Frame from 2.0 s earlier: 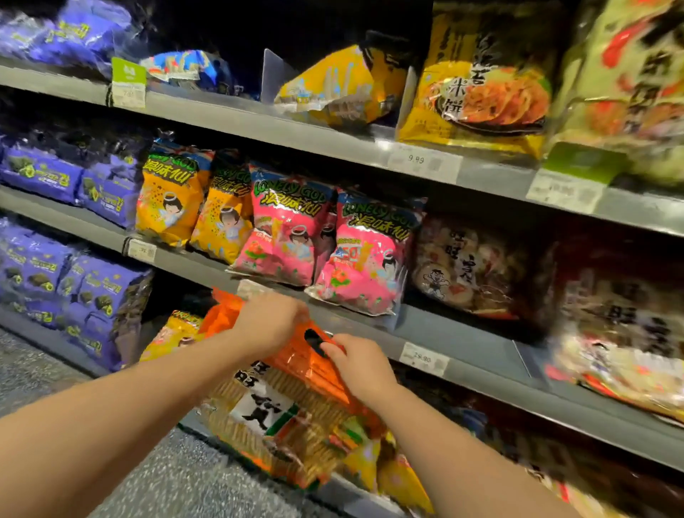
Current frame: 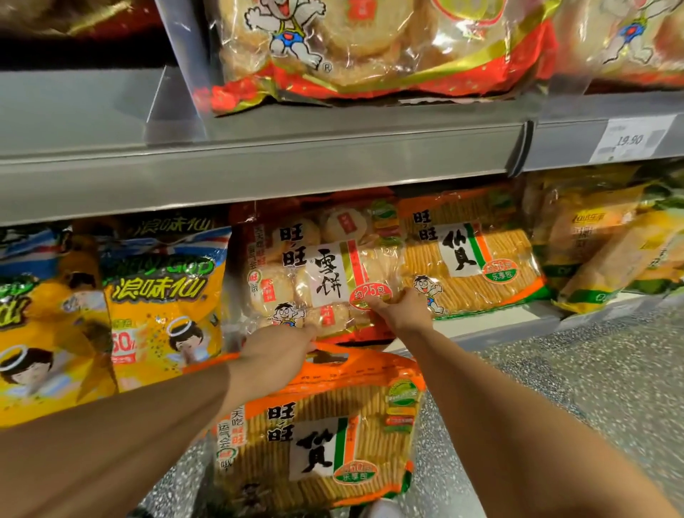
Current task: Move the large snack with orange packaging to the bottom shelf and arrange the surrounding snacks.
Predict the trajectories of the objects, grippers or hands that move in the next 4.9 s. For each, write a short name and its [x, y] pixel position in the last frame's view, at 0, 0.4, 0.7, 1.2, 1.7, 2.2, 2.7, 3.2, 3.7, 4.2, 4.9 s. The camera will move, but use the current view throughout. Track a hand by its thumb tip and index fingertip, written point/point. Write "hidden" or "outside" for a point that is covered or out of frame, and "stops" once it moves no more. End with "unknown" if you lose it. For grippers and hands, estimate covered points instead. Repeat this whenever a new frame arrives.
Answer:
large orange bag of rice cracker sticks: hidden hidden hidden [312, 470] [318, 464] [301, 461] [299, 458] outside outside outside [336, 419]
red bag of round rice crackers: [321, 272] [318, 272] [320, 273] [364, 280] [376, 283] [349, 287] [337, 294] [380, 293] [513, 317] outside [639, 512]
right hand: [357, 295]/[391, 299] [354, 292]/[372, 305] [350, 293]/[371, 291] [402, 305]/[410, 296] [416, 307]/[416, 301] [382, 308]/[391, 307] [380, 315]/[386, 311] [436, 324]/[442, 318] [570, 375]/[578, 353] outside outside

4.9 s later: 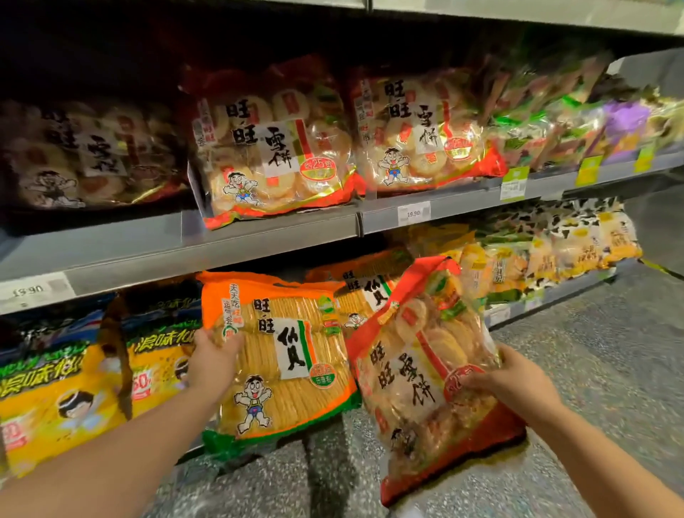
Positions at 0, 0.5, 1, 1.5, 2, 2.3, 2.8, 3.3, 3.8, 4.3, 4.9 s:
large orange bag of rice cracker sticks: [280, 358] [291, 326] [285, 318] [282, 321] [289, 317] [187, 284] stops
red bag of round rice crackers: [430, 374] [422, 354] [433, 354] [433, 352] [430, 351] [433, 334] [351, 254] [203, 195] [133, 181] [149, 211] [150, 197]
left hand: [237, 331]/[214, 332] [246, 305]/[229, 311] [235, 309]/[228, 323] [268, 338]/[236, 312] [306, 344]/[279, 303] [360, 387]/[341, 343] [296, 362]/[253, 304] [36, 267]/outside [24, 247]/outside [65, 237]/[24, 189] [80, 221]/[35, 203]
right hand: [458, 381]/[474, 364] [429, 344]/[449, 335] [427, 335]/[442, 317] [424, 334]/[445, 320] [430, 334]/[453, 321] [452, 325]/[487, 305] [358, 260]/[387, 232] [115, 179]/[178, 163] [68, 134]/[122, 124] [120, 172]/[159, 173] [145, 212]/[145, 173]

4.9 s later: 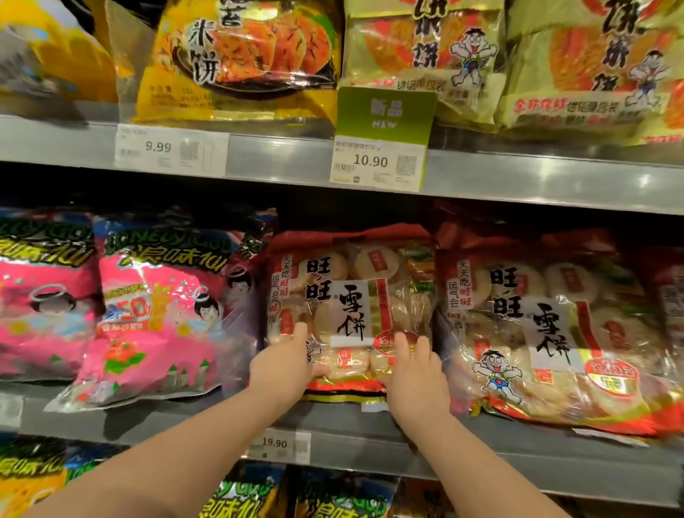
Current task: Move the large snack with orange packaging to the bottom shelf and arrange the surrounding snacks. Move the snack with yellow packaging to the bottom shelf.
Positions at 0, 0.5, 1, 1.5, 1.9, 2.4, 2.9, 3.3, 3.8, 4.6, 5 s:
red bag of round rice crackers: [351, 315] [350, 309] [373, 303] stops
yellow Lonely God snack bag: [51, 53] [51, 53] [51, 53] [51, 53] [40, 36] [38, 45] outside outside outside outside outside
left hand: [328, 362]/[300, 335] [323, 356]/[304, 333] [231, 275]/[202, 257] outside [35, 44]/outside [16, 49]/[15, 74] outside/[6, 33] outside outside outside outside
right hand: [386, 370]/[397, 327] [388, 378]/[404, 325] [310, 287]/[351, 247] outside/[114, 67] [48, 54]/[134, 80] [3, 40]/[57, 105] outside [3, 86]/[18, 58] outside outside outside

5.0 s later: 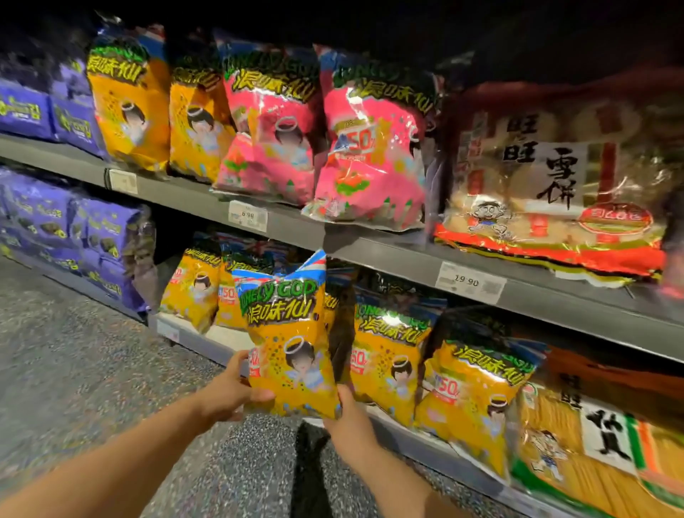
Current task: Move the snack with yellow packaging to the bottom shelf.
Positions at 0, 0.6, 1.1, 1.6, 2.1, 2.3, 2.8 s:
yellow Lonely God snack bag: [289, 340] [297, 330] [270, 329] [223, 294] [230, 286] [232, 286] [235, 290]
left hand: [268, 402]/[258, 363] [280, 378]/[258, 331] [253, 381]/[236, 330] [218, 341]/[201, 321] [221, 337]/[203, 308] [223, 340]/[204, 310] [224, 338]/[222, 316]
right hand: [324, 414]/[319, 392] [294, 404]/[313, 393] [281, 396]/[291, 380] [236, 352]/[251, 334] [224, 357]/[255, 330] [224, 358]/[245, 325] [225, 369]/[248, 332]

